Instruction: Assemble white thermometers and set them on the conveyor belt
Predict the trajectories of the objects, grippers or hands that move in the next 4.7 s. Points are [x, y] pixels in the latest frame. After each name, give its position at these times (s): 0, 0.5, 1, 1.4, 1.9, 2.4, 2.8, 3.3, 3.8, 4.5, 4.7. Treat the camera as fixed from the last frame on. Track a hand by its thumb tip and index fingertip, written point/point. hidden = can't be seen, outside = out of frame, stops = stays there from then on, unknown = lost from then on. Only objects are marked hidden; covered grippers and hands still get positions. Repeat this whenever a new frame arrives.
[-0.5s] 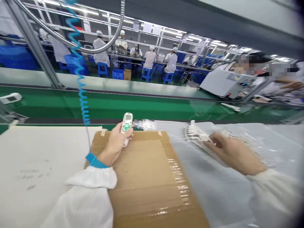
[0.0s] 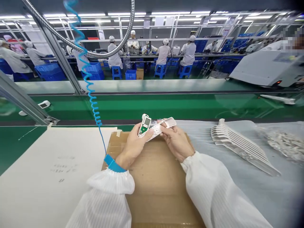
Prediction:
white thermometer body: [145, 126] [155, 114] [185, 115] [187, 115] [191, 135] [187, 116] [182, 119] [183, 121] [123, 101] [114, 99] [114, 99]
white thermometer front cover: [161, 128] [154, 133] [157, 129] [158, 130] [176, 146] [155, 135] [159, 133] [155, 136] hidden hidden hidden
left hand: [154, 128]/[149, 124] [140, 123]/[141, 120] [157, 134]/[155, 126] [157, 134]/[156, 128] [178, 156]/[167, 146] [164, 137]/[162, 127] [159, 135]/[156, 126] [157, 130]/[156, 140] [117, 107]/[116, 105] [138, 128]/[138, 126] [140, 132]/[142, 130]
right hand: [160, 125]/[161, 120] [161, 130]/[158, 125] [163, 130]/[158, 125] [163, 129]/[160, 125] [184, 121]/[182, 132] [167, 127]/[156, 129] [170, 122]/[161, 126] [172, 123]/[163, 123] [167, 125]/[160, 124] [160, 134]/[160, 125] [161, 133]/[160, 126]

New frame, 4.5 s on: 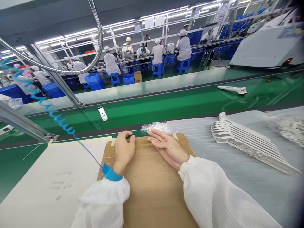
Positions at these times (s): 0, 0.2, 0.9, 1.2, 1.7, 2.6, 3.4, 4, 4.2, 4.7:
left hand: [132, 135]/[132, 133] [135, 139]/[136, 137] [127, 136]/[124, 130] stops
right hand: [152, 141]/[152, 131] [152, 139]/[152, 132] [152, 145]/[153, 133] [152, 144]/[152, 133] [151, 145]/[153, 134] [151, 143]/[152, 135] [151, 144]/[153, 137] [152, 146]/[154, 136] [151, 146]/[153, 136] [204, 114]/[204, 113]

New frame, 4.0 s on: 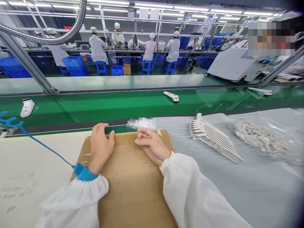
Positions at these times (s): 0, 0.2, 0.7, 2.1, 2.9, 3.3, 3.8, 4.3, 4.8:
white thermometer body: [171, 96] [171, 96] [171, 96] [171, 96] [135, 99] [111, 115] [88, 152] [88, 134] [91, 130]
left hand: [112, 131]/[108, 125] [112, 131]/[109, 125] [112, 132]/[109, 126] [112, 132]/[110, 127] [112, 133]/[111, 127] [116, 126]/[110, 118] [133, 138]/[135, 136] [115, 127]/[118, 130] [119, 129]/[117, 127]
right hand: [136, 142]/[138, 132] [135, 142]/[138, 132] [185, 113]/[186, 112] [200, 125]/[206, 109] [143, 102]/[144, 97] [133, 100]/[134, 99] [141, 129]/[141, 132] [151, 121]/[151, 123] [208, 140]/[213, 139]

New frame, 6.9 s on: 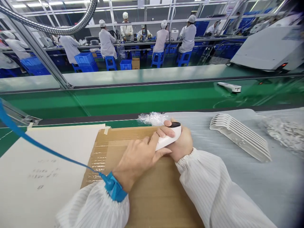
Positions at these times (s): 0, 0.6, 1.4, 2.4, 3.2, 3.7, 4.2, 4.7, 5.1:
white thermometer body: [168, 136] [142, 132] [142, 133] [166, 137] [145, 141] [162, 137] [164, 139] [165, 139] [163, 135]
white thermometer front cover: [167, 139] [143, 133] [143, 134] [166, 139] [145, 141] [162, 138] [164, 141] [165, 140] [163, 137]
left hand: [165, 151]/[157, 137] [155, 134]/[153, 123] [155, 134]/[151, 124] [165, 148]/[160, 137] [150, 126]/[150, 144] [162, 146]/[157, 136] [163, 148]/[155, 136] [165, 149]/[159, 134] [160, 141]/[158, 134]
right hand: [175, 113]/[170, 126] [151, 125]/[145, 126] [152, 121]/[142, 126] [166, 121]/[167, 128] [159, 119]/[144, 122] [167, 116]/[164, 127] [169, 115]/[166, 128] [168, 119]/[167, 129] [168, 114]/[163, 124]

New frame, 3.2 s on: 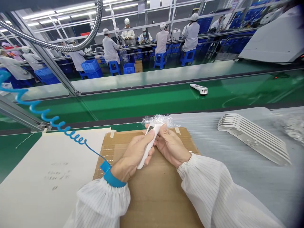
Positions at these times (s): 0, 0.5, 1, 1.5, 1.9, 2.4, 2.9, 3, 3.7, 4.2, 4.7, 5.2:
white thermometer body: [150, 144] [167, 139] [169, 141] [170, 141] [167, 137] [155, 133] [149, 136] [148, 137] [149, 138] [149, 139] [139, 148] [127, 140]
white thermometer front cover: [149, 144] [167, 140] [169, 143] [170, 142] [167, 139] [156, 135] [151, 138] [149, 138] [150, 140] [149, 141] [138, 148] hidden
left hand: [154, 128]/[155, 146] [167, 148]/[162, 138] [168, 150]/[160, 138] [171, 151]/[163, 136] [165, 144]/[163, 136] [161, 142]/[156, 132] [157, 138]/[152, 133] [156, 138]/[150, 133] [155, 139]/[150, 136] [149, 140]/[152, 139] [135, 123]/[147, 140] [125, 121]/[132, 128]
right hand: [162, 121]/[148, 125] [170, 118]/[168, 129] [173, 117]/[171, 130] [172, 121]/[171, 131] [171, 116]/[167, 126] [166, 118]/[154, 121] [159, 126]/[150, 126] [158, 126]/[149, 125] [160, 127]/[149, 126] [159, 129]/[145, 128] [145, 136]/[143, 124] [152, 128]/[149, 124]

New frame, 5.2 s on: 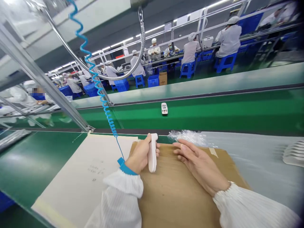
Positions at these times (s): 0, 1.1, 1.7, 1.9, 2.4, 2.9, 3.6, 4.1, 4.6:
white thermometer body: [152, 152] [120, 115] stops
white thermometer body: [164, 108] [161, 113] [166, 162] [174, 150] [152, 138] [153, 141] [163, 138] [162, 138] [179, 143]
white thermometer front cover: hidden hidden hidden hidden hidden hidden [211, 140] [177, 146] [179, 145]
left hand: [151, 132]/[158, 141] [161, 117]/[156, 113] [178, 150]/[172, 141] [179, 161]/[180, 145] [157, 141]/[159, 141] [162, 142]/[160, 143] [175, 146]/[171, 145] [165, 137]/[167, 145] [179, 150]/[180, 140]
right hand: [180, 144]/[177, 139] [188, 144]/[186, 136] [183, 144]/[181, 143] [180, 148]/[180, 150] [185, 149]/[185, 156] [235, 142]/[234, 140] [207, 138]/[206, 141] [187, 142]/[179, 136] [192, 137]/[181, 135]

